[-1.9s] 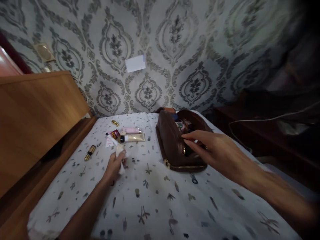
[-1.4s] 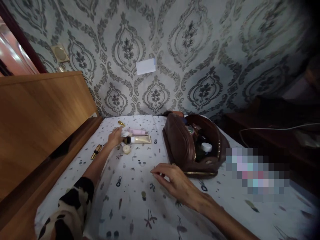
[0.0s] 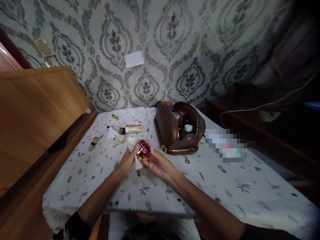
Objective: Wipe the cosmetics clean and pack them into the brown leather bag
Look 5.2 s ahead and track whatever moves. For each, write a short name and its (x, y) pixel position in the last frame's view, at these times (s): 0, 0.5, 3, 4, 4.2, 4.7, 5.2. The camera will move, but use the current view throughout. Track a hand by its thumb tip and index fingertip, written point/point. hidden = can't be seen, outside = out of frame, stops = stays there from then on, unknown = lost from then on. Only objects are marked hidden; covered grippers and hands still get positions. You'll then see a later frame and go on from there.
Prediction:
white wet wipe: (134, 151) (135, 155) hidden (142, 162) (142, 161) (135, 155) (123, 144)
red jar with gold lid: (143, 149) (141, 154) (181, 109) (178, 122) stops
small round cream-colored jar: (122, 139) (122, 139) (122, 139) (122, 139) (122, 139) (122, 139) (127, 143)
right hand: (149, 148)/(143, 147) (140, 153)/(140, 152) (180, 114)/(184, 105) (184, 120)/(180, 119) (181, 117)/(176, 119) (143, 142)/(150, 151) (137, 147)/(137, 151)

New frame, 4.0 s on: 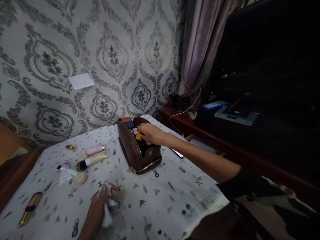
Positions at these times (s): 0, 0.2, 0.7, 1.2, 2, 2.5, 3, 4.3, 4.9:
white wet wipe: (108, 205) (107, 204) (98, 198) (82, 186) (93, 199) (94, 198) (85, 188) hidden (97, 197)
small round cream-colored jar: (82, 177) (82, 177) (82, 177) (89, 181) (101, 188) (103, 189) (103, 188) (100, 197) (102, 196)
left hand: (107, 182)/(115, 188) (106, 182)/(116, 189) (92, 180)/(102, 184) (84, 176)/(83, 169) (97, 185)/(100, 188) (96, 187)/(97, 187) (77, 173)/(89, 176) unknown
right hand: (141, 136)/(138, 135) (137, 135)/(134, 137) (104, 178)/(115, 184) (98, 187)/(101, 190) (96, 198)/(97, 197) (95, 200)/(97, 196) (96, 202)/(95, 187) (96, 213)/(95, 193) (98, 211)/(100, 197)

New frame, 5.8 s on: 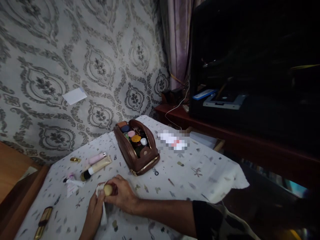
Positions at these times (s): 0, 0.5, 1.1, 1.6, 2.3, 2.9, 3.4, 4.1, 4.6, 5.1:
white wet wipe: (102, 203) (102, 201) (103, 199) (104, 198) (104, 197) (104, 197) (104, 197) hidden hidden (89, 210)
small round cream-colored jar: (109, 190) (104, 195) (145, 132) (134, 136) hidden hidden hidden hidden hidden hidden
beige-gold tube with white cap: (100, 165) (100, 165) (100, 165) (100, 165) (100, 165) (100, 165) (100, 165) (102, 164) (101, 167) (97, 178)
right hand: (101, 204)/(104, 189) (100, 215)/(101, 194) (145, 138)/(143, 129) (135, 140)/(132, 136) (137, 142)/(134, 143) (140, 138)/(142, 144) (137, 159)/(149, 164) (99, 190)/(113, 198) (107, 183)/(111, 185) (107, 178)/(110, 173)

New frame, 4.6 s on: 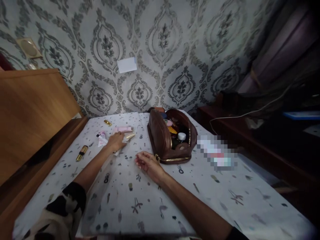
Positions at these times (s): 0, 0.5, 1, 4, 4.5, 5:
white wet wipe: hidden (113, 164) (112, 163) hidden (128, 155) (121, 154)
pink cosmetic tube: (125, 129) (125, 129) (124, 130) (128, 152) (131, 152) (125, 163)
beige-gold tube with white cap: (127, 138) (125, 145) (120, 144) stops
left hand: (125, 144)/(125, 137) (117, 153)/(121, 146) (114, 151)/(118, 145) unknown
right hand: (138, 154)/(138, 157) (136, 150)/(137, 147) (128, 132)/(125, 129) (130, 171)/(130, 155) (131, 170)/(131, 156) (124, 177)/(125, 163)

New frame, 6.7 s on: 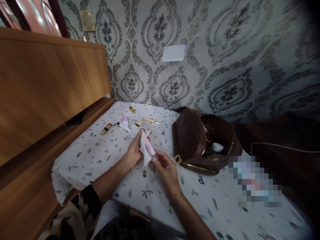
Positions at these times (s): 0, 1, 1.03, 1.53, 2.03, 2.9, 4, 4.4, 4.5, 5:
white wet wipe: (145, 149) (151, 158) (153, 161) (153, 157) (165, 159) (210, 117) (155, 143) (156, 145) (155, 145) (152, 147)
pink cosmetic tube: (149, 145) (147, 136) (147, 134) (161, 136) (262, 171) (253, 108) (208, 121) (202, 122) (200, 123) (203, 125)
left hand: (143, 128)/(146, 135) (152, 139)/(155, 143) (155, 142)/(157, 145) (163, 147)/(159, 146) (170, 145)/(165, 143) (210, 114)/(208, 120) (156, 138)/(155, 138) (158, 142)/(158, 144) (157, 142)/(158, 144) (154, 142)/(154, 143)
right hand: (152, 157)/(152, 151) (155, 158)/(155, 152) (155, 157)/(155, 152) (178, 149)/(177, 143) (286, 167)/(252, 165) (268, 97)/(261, 105) (219, 124)/(204, 124) (201, 120)/(199, 122) (196, 122)/(197, 123) (198, 125)/(201, 129)

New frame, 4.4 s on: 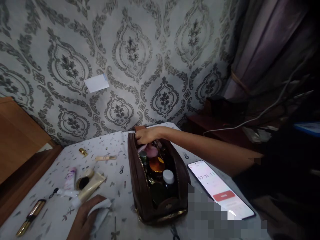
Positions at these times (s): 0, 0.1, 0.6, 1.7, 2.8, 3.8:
right hand: (141, 145)/(139, 149) (138, 148)/(139, 150) (139, 154)/(144, 158) (141, 142)/(143, 146) (141, 161)/(135, 156) (142, 145)/(140, 141)

